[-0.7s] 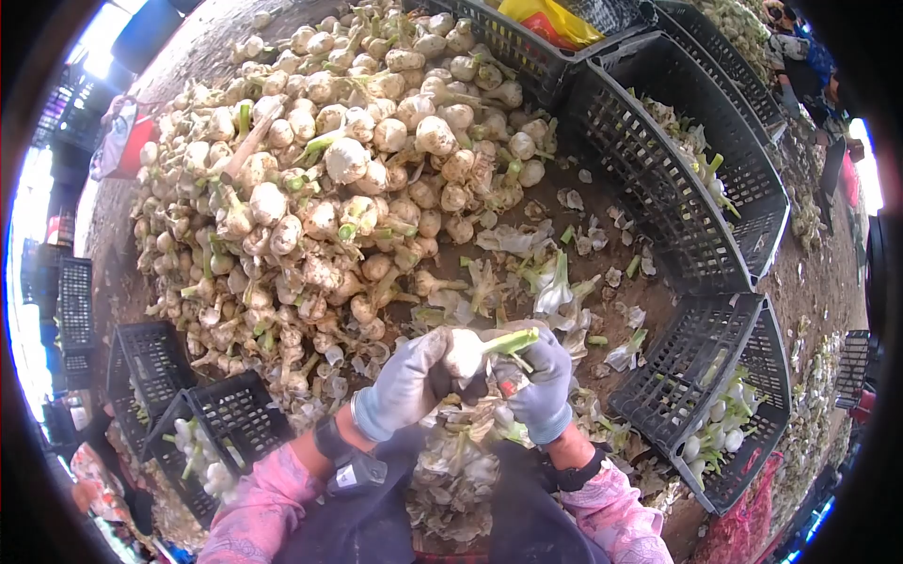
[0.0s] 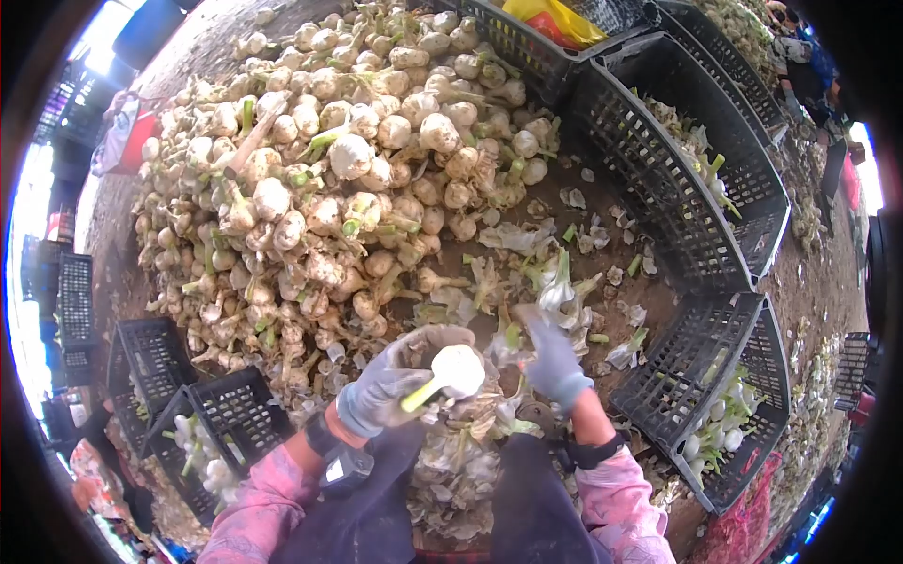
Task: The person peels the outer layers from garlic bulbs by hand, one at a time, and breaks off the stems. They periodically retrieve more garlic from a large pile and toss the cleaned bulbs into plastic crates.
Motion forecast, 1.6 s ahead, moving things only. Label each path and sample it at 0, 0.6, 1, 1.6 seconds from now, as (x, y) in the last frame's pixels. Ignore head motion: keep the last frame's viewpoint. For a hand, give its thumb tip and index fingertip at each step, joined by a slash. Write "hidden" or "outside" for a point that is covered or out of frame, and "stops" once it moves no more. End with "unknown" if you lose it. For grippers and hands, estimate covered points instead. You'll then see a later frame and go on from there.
white garlic bulb with green stem: (457, 371) (480, 360) (473, 375) (489, 368)
small red-handled knife: (521, 367) (507, 416) (519, 411) (538, 391)
left hand: (426, 375)/(459, 338) (464, 381)/(463, 345) (443, 355)/(451, 353) (385, 310)/(405, 313)
right hand: (507, 358)/(507, 332) (481, 386)/(492, 337) (489, 397)/(474, 350) (525, 373)/(489, 335)

